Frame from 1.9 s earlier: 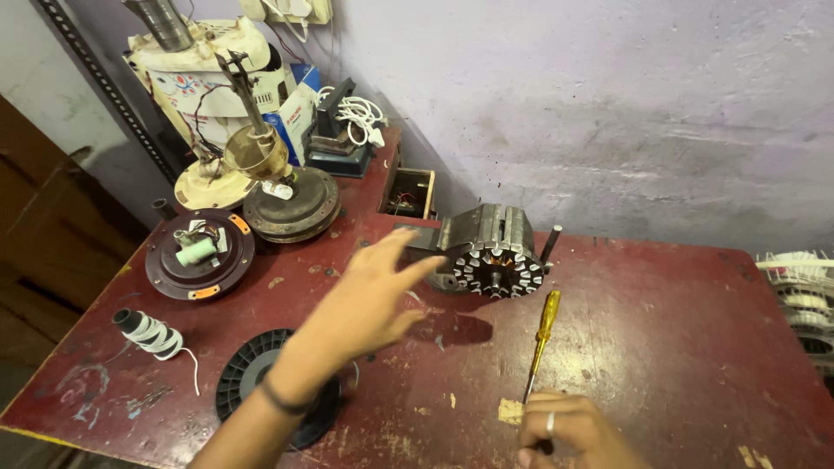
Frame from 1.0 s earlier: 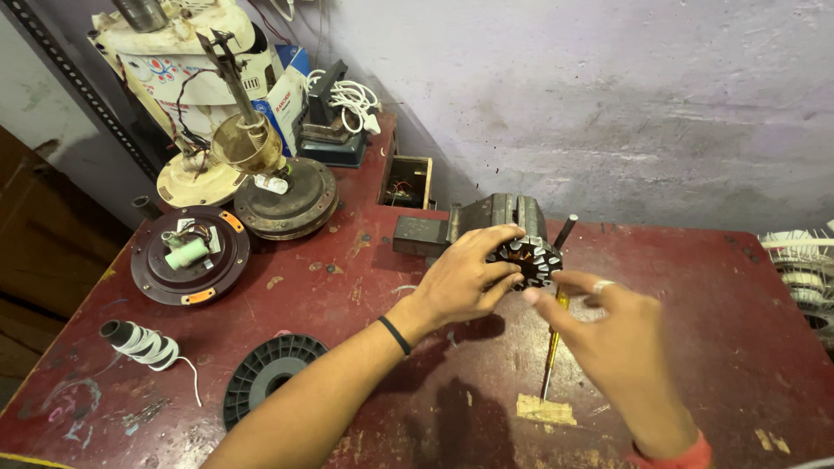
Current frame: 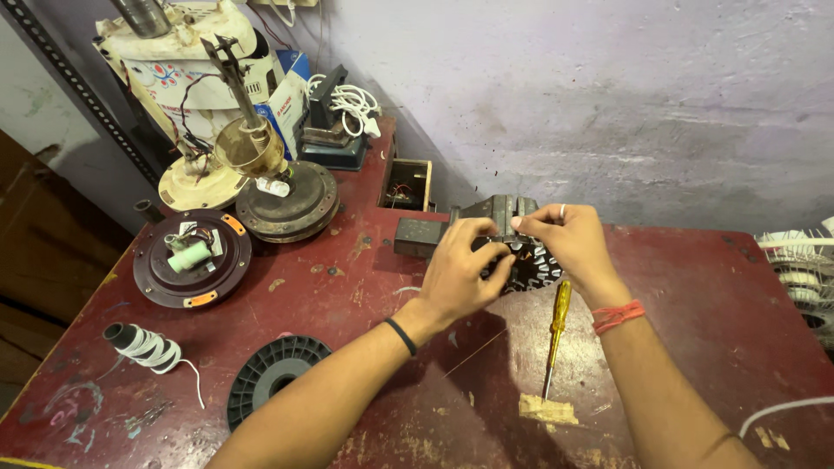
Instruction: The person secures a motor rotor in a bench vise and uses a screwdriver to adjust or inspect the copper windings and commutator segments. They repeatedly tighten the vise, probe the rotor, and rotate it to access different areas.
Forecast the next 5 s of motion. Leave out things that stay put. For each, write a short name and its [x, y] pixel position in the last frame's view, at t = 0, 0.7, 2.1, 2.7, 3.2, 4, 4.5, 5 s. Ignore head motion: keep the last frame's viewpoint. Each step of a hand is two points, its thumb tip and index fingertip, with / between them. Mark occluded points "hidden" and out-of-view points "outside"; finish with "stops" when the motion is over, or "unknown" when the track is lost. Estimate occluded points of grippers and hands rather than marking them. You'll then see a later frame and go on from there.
round motor rotor with white slots and copper windings: [529, 264] [514, 263] stops
left hand: [512, 262]/[502, 253] [536, 330]/[539, 345] [526, 336]/[533, 342] [517, 350]/[528, 357] [508, 368]/[519, 377] [498, 377]/[501, 386] [491, 388]/[496, 394] [493, 405]/[500, 413]
right hand: [517, 222]/[520, 225] [506, 224]/[514, 228] [522, 245]/[516, 232] [518, 256]/[522, 243] [518, 257]/[521, 242] [509, 260]/[517, 244] [513, 256]/[514, 241] [528, 273]/[532, 272]

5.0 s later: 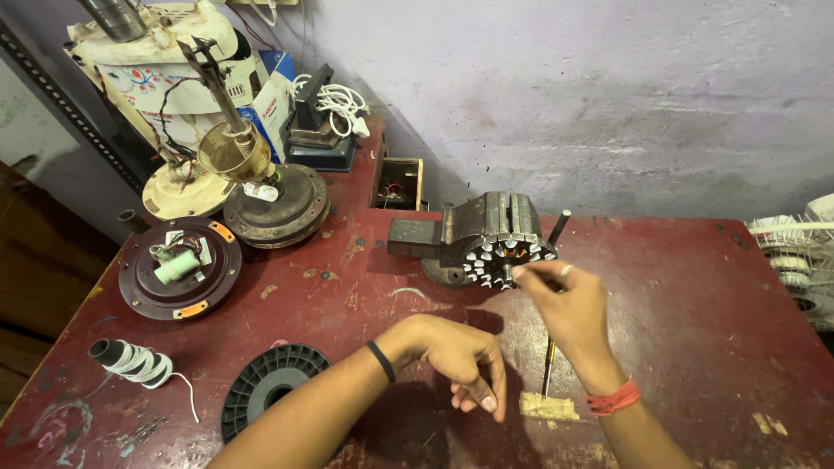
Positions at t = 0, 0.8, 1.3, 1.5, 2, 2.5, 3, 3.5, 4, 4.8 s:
round motor rotor with white slots and copper windings: [506, 262] [525, 259] [521, 261] [519, 261] [514, 259] [514, 258] [504, 260] [504, 258] [503, 260] [512, 263]
left hand: [492, 410]/[499, 417] [502, 283]/[514, 264] [499, 257]/[500, 255] [501, 257]/[498, 258] [502, 254]/[498, 261] [508, 268]/[505, 272] [525, 324]/[526, 334] [513, 307]/[528, 306] [518, 336]/[533, 342] [513, 365]/[530, 380]
right hand: [523, 273]/[527, 272] [508, 311]/[506, 303] [516, 224]/[517, 216] [518, 221]/[522, 217] [511, 254]/[507, 225] [505, 253]/[498, 231] [505, 262]/[504, 240] [504, 265]/[507, 232] [504, 264]/[508, 243] [585, 264]/[576, 247]

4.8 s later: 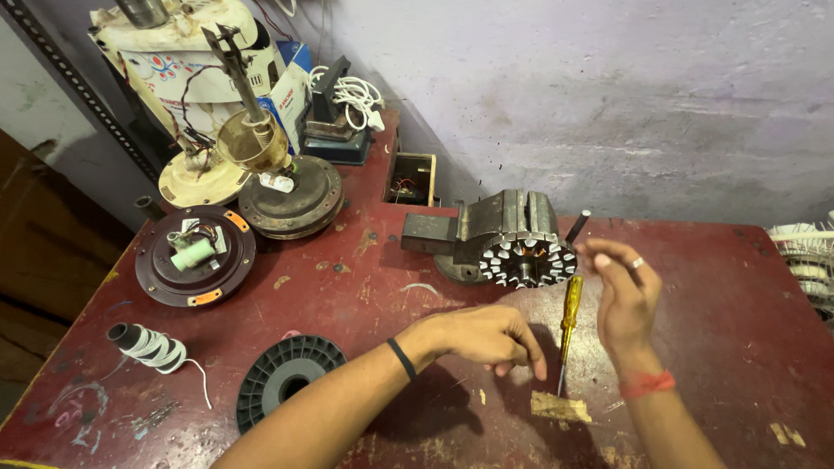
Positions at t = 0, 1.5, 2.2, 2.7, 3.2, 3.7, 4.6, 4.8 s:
metal bench vise: [489, 220] [489, 220] [489, 220] [500, 204] stops
yellow-handled screwdriver: [567, 335] [607, 325] [638, 313] stops
left hand: [526, 362]/[543, 378] [517, 255]/[521, 217] [520, 241]/[519, 223] [529, 237]/[522, 218] [531, 233]/[520, 231] [526, 229]/[518, 231] [530, 233]/[513, 236] [531, 233]/[509, 237]
right hand: [602, 263]/[593, 246] [592, 331]/[599, 320] [582, 207]/[588, 197] [565, 203]/[588, 183] [581, 198]/[587, 185] [583, 200]/[589, 189] [558, 199]/[590, 188] [560, 199]/[590, 188]

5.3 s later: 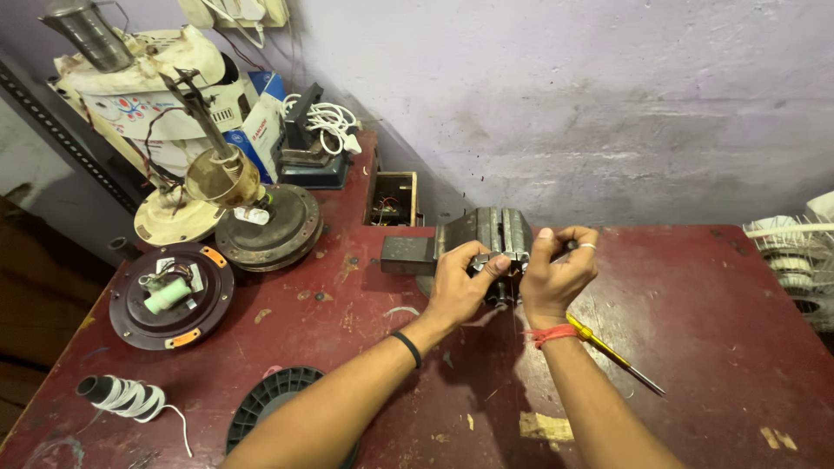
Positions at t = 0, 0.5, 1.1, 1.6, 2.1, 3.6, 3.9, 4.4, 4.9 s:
round motor rotor with white slots and copper windings: [502, 280] [508, 279] [500, 282] [485, 285] [478, 286] stops
left hand: [509, 257]/[491, 261] [507, 259]/[488, 268] [494, 261]/[478, 258] [474, 244]/[463, 257] [459, 234]/[448, 257] [452, 232]/[446, 248] [450, 233]/[444, 248] [455, 223]/[442, 249] [457, 221]/[445, 256]
right hand: [544, 231]/[555, 241] [569, 239]/[555, 238] [556, 264]/[544, 253] [555, 272]/[538, 264] [546, 267]/[541, 254] [539, 265]/[522, 269] [538, 267]/[519, 272] [526, 292]/[538, 277] [480, 302]/[523, 286]

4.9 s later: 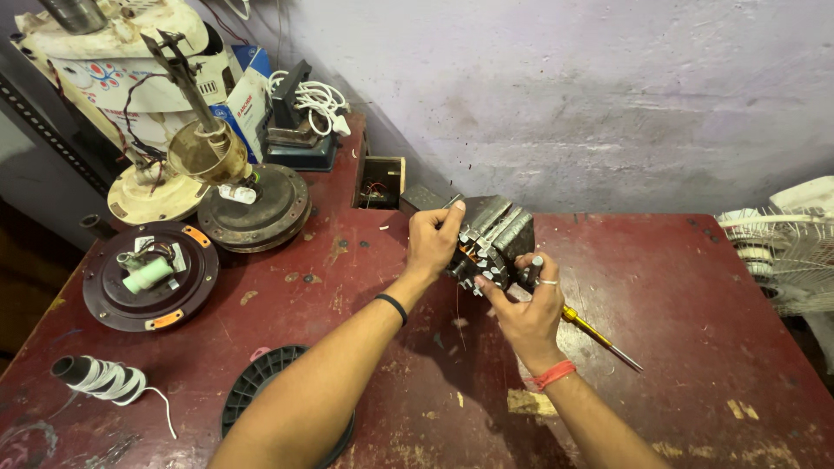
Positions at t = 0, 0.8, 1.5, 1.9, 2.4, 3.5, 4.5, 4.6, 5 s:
round motor rotor with white slots and copper windings: [474, 264] [477, 267] [469, 272] [463, 282] [412, 321] [404, 314] stops
metal bench vise: [485, 221] [488, 223] [490, 228] [491, 229] [490, 236] [485, 239] stops
left hand: [459, 202]/[446, 237] [465, 207]/[452, 235] [456, 214]/[447, 238] [452, 222]/[442, 244] [427, 264]/[410, 277] [415, 270]/[398, 274] stops
right hand: [482, 281]/[524, 265] [500, 307]/[511, 288] [478, 366]/[480, 353] [484, 347]/[540, 285] [480, 374]/[531, 277] [511, 328]/[539, 304] [520, 277]/[535, 251] [499, 315]/[506, 295] [492, 345]/[521, 296]

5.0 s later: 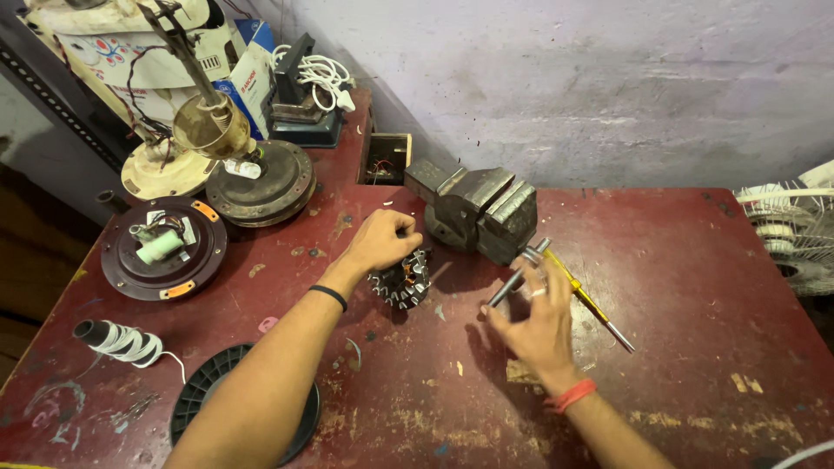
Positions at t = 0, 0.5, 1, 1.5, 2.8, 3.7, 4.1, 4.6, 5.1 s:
yellow-handled screwdriver: [585, 298] [585, 298] [600, 318] hidden [604, 292] stops
right hand: [487, 312]/[517, 264] [500, 299]/[550, 249] [533, 278]/[550, 260] [581, 242]/[597, 228] [492, 327]/[530, 248] [530, 271]/[562, 243] [554, 226]/[564, 211] [573, 205]/[579, 194] [477, 320]/[474, 302]

